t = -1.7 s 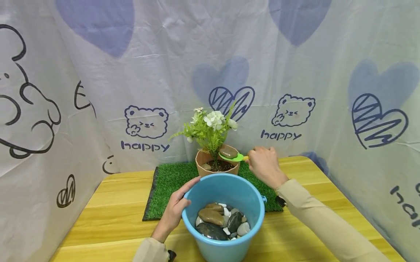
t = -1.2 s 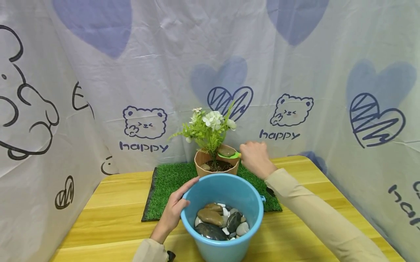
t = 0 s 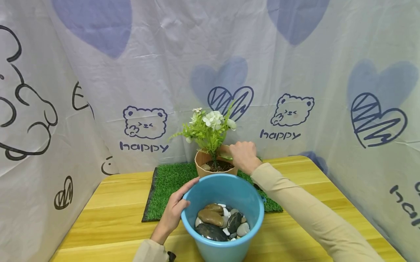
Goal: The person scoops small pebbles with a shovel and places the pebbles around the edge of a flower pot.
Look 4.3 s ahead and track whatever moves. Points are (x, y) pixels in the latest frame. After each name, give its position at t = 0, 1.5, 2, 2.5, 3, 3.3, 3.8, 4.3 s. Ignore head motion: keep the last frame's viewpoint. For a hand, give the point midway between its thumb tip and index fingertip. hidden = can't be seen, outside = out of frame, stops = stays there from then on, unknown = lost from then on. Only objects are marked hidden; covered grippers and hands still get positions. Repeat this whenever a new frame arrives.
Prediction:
flat gray-brown pebble: (225, 151) hidden hidden hidden (225, 166) stops
right hand: (235, 155) (233, 158) (234, 160) (234, 161) (236, 161) (240, 160) stops

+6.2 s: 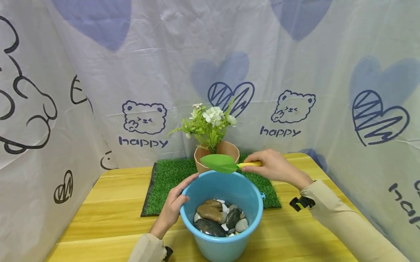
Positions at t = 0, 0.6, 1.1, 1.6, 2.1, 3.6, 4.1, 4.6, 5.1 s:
green shovel with yellow handle: (228, 165) (230, 175) (234, 193) (239, 205) (236, 205) (219, 195) (219, 194) (224, 190) (224, 190)
large tan pebble: (209, 213) (209, 213) (209, 213) (209, 213) (209, 213) (205, 199) (202, 198) (208, 193) (208, 193)
right hand: (239, 168) (241, 174) (244, 184) (246, 192) (245, 192) (226, 185) (226, 182) (231, 179) (232, 180)

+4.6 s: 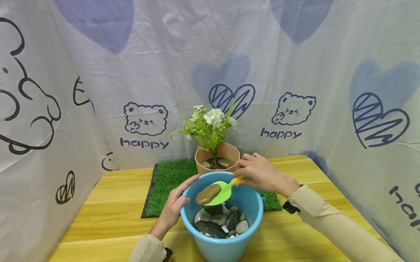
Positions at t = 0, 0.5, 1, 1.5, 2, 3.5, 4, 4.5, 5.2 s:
green shovel with yellow handle: (224, 191) (224, 192) (224, 191) (229, 185) (231, 175) (228, 160) stops
large tan pebble: (208, 194) (208, 194) (208, 194) (212, 187) (215, 175) (214, 158) (213, 162) (213, 165) hidden
right hand: (232, 181) (232, 181) (232, 182) (237, 178) (241, 169) (235, 157) stops

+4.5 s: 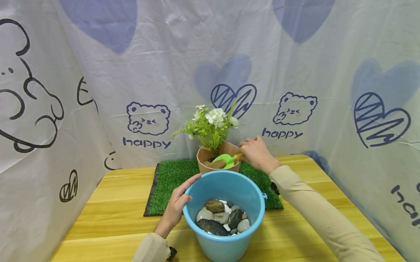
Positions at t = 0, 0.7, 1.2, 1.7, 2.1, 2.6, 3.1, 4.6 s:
green shovel with yellow handle: (228, 160) (230, 160) (230, 160) (229, 158) (227, 155) (228, 150) (228, 152) (232, 185)
right hand: (235, 157) (235, 157) (236, 154) (236, 151) (237, 150) (237, 151) (238, 155) (242, 180)

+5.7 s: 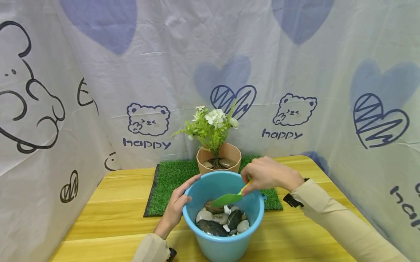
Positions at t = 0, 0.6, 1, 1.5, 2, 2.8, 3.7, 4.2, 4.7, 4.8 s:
green shovel with yellow handle: (232, 198) (235, 204) (230, 206) (228, 200) (224, 198) (219, 198) stops
small dark brown pebble: (213, 208) (213, 208) (214, 206) (213, 203) (210, 203) (202, 203) stops
right hand: (243, 188) (244, 190) (240, 193) (237, 191) (233, 190) (227, 189) stops

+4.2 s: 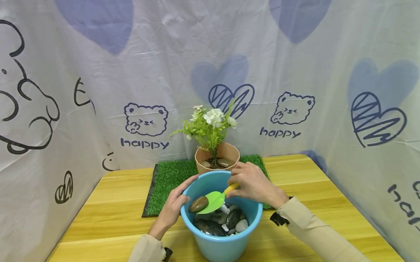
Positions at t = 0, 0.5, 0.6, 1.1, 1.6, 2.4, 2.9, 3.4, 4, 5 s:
green shovel with yellow handle: (217, 199) (217, 199) (217, 198) (219, 192) (225, 187) (231, 170) (230, 161) (226, 160) (225, 162) (222, 160)
small dark brown pebble: (199, 205) (198, 203) (198, 203) (199, 195) (206, 189) (213, 169) (213, 159) (211, 160) (216, 168) hidden
right hand: (225, 189) (225, 189) (225, 188) (228, 184) (235, 181) (240, 168) (238, 161) (233, 157) (231, 157) (227, 153)

